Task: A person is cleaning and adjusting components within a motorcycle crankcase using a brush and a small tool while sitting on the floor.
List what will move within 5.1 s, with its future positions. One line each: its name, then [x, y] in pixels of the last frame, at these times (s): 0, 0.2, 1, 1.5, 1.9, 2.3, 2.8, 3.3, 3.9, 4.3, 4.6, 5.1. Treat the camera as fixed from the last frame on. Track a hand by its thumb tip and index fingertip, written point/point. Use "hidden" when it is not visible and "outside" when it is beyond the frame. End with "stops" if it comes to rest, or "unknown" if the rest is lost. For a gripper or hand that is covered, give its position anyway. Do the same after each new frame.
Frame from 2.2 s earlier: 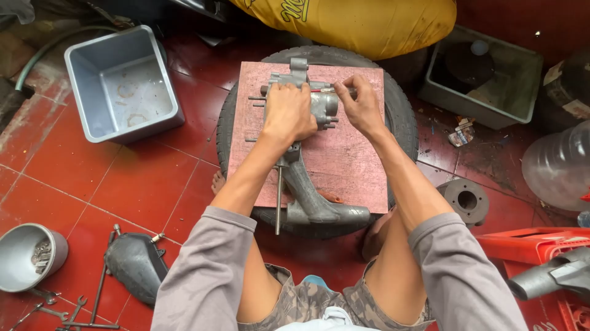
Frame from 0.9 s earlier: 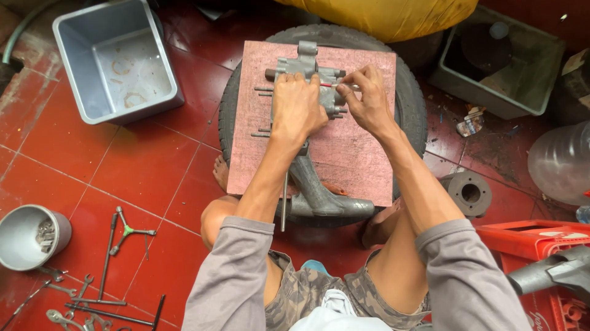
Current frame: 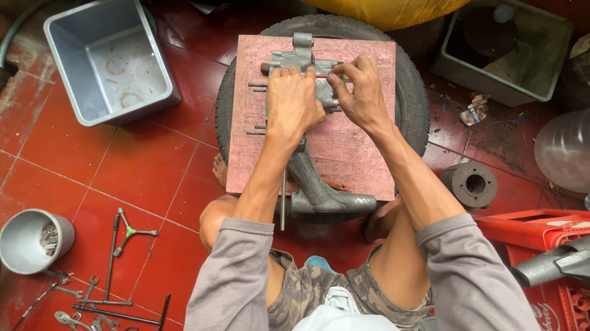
small screwdriver with clear handle and red shaft: [336, 78] [336, 79] [335, 79] [334, 78] [333, 79] [333, 79] [332, 78] [332, 77] [332, 78] [331, 79] [332, 79] [345, 96]
left hand: [307, 94]/[302, 73] [307, 95]/[302, 76] [306, 95]/[301, 80] [306, 94]/[301, 76] [305, 94]/[302, 74] [307, 96]/[303, 75] [306, 98]/[299, 43] [303, 96]/[305, 59] [305, 96]/[302, 77] [304, 97]/[301, 74] [305, 97]/[303, 75] [283, 64]/[277, 40]
right hand: [330, 76]/[333, 73] [329, 78]/[336, 76] [327, 77]/[330, 74] [325, 76]/[332, 79] [321, 83]/[330, 73] [324, 76]/[332, 79] [322, 80]/[328, 73] [321, 79]/[326, 73] [323, 68]/[334, 71] [321, 81]/[330, 75] [324, 77]/[334, 76] [343, 96]/[350, 98]

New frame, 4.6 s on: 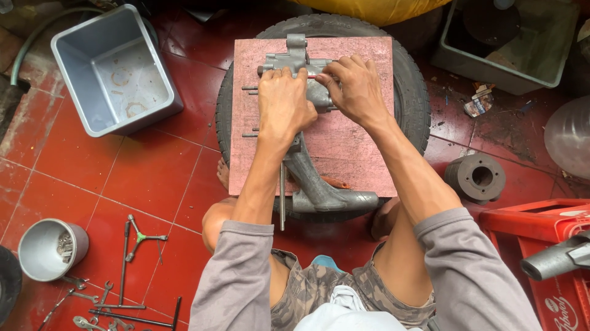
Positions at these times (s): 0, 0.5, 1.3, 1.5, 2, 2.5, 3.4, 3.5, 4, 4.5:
small screwdriver with clear handle and red shaft: [324, 78] [340, 94] [314, 103] stops
left hand: [299, 98]/[296, 75] [273, 66]/[264, 43] [263, 106]/[268, 114] [266, 87]/[271, 96] [260, 104]/[261, 98] [257, 111]/[259, 107] [250, 98]/[256, 102] stops
right hand: [316, 77]/[326, 75] [338, 94]/[346, 96] [311, 103]/[313, 100] [312, 100]/[316, 96] [312, 101]/[316, 98] [314, 101]/[320, 99] [318, 93]/[322, 96] [316, 98]/[323, 91] [311, 107]/[324, 98] [318, 108]/[326, 93]

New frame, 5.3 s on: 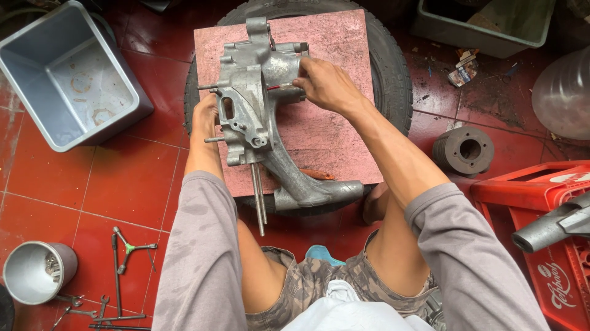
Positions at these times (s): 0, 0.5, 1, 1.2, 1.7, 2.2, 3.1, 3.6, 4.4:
small screwdriver with clear handle and red shaft: [287, 85] [290, 88] [289, 92] [289, 93] [289, 88] [288, 86] [300, 89] [321, 124] [309, 138]
left hand: [220, 97]/[225, 99] [221, 100]/[226, 101] [222, 100]/[227, 102] [223, 102]/[227, 102] [223, 104]/[228, 104] [224, 104]/[228, 104] [218, 96]/[226, 95] [216, 95]/[222, 102] [250, 133]/[245, 126]
right hand: [296, 81]/[304, 79] [297, 83]/[310, 86] [292, 89]/[307, 95] [292, 88]/[300, 88] [293, 82]/[303, 91] [287, 84]/[300, 82] [299, 90]/[308, 86] [317, 127]/[326, 124] [307, 143]/[305, 135]

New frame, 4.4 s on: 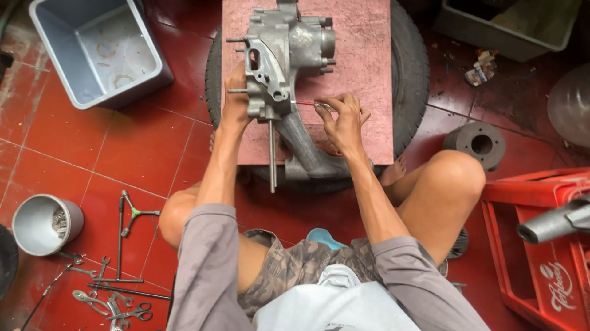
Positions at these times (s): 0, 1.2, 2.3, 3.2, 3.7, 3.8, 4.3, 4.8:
left hand: [265, 87]/[260, 80] [159, 55]/[157, 39] [304, 96]/[303, 92] [300, 98]/[303, 92] stops
right hand: [317, 109]/[316, 102] [330, 95]/[335, 81] [339, 89]/[338, 92] [338, 89]/[332, 91] [329, 95]/[329, 94] [330, 94]/[331, 97] [326, 94]/[331, 108] [330, 91]/[329, 102]

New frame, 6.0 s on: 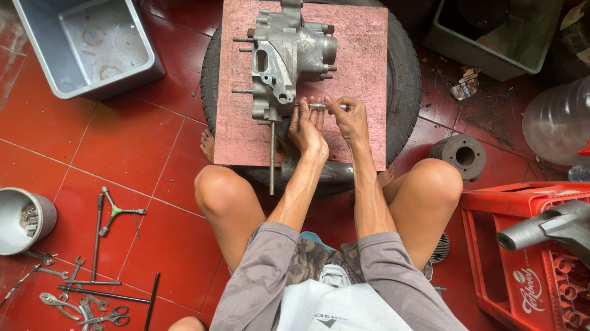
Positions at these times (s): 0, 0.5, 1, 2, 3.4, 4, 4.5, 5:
small screwdriver with clear handle and red shaft: [320, 106] [341, 96] [333, 95] stops
left hand: [300, 102]/[302, 98] [323, 92]/[327, 85] [314, 91]/[321, 85] [303, 92]/[311, 86] [307, 91]/[317, 89] stops
right hand: [326, 100]/[330, 111] [358, 90]/[358, 93] [351, 87]/[353, 90] [341, 94]/[346, 93] [348, 88]/[354, 81] [346, 88]/[347, 88] [340, 87]/[343, 91] [341, 85]/[344, 94]

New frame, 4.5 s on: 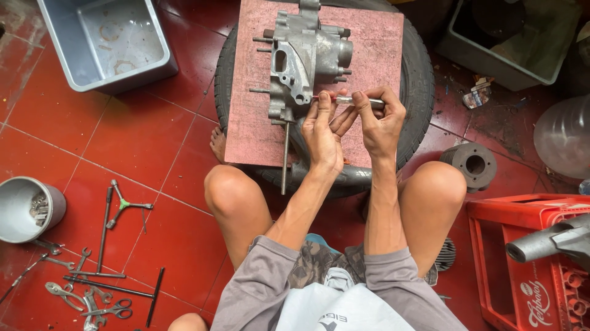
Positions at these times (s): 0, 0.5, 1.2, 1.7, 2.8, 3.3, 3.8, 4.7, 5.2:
small screwdriver with clear handle and red shaft: [347, 100] [346, 101] [381, 96] [324, 111] [314, 114] [315, 115] [313, 116] stops
left hand: [321, 93]/[331, 94] [321, 93]/[331, 94] [255, 86]/[259, 85] [275, 110]/[267, 98] [278, 107]/[273, 110] [276, 105]/[273, 115] [274, 104]/[271, 118] stops
right hand: [355, 92]/[358, 96] [356, 90]/[359, 99] [414, 86]/[419, 83] [350, 106]/[357, 103] [338, 108]/[334, 118] [335, 109]/[334, 108] [343, 109]/[330, 105] [340, 114]/[333, 102] [329, 114]/[329, 105]

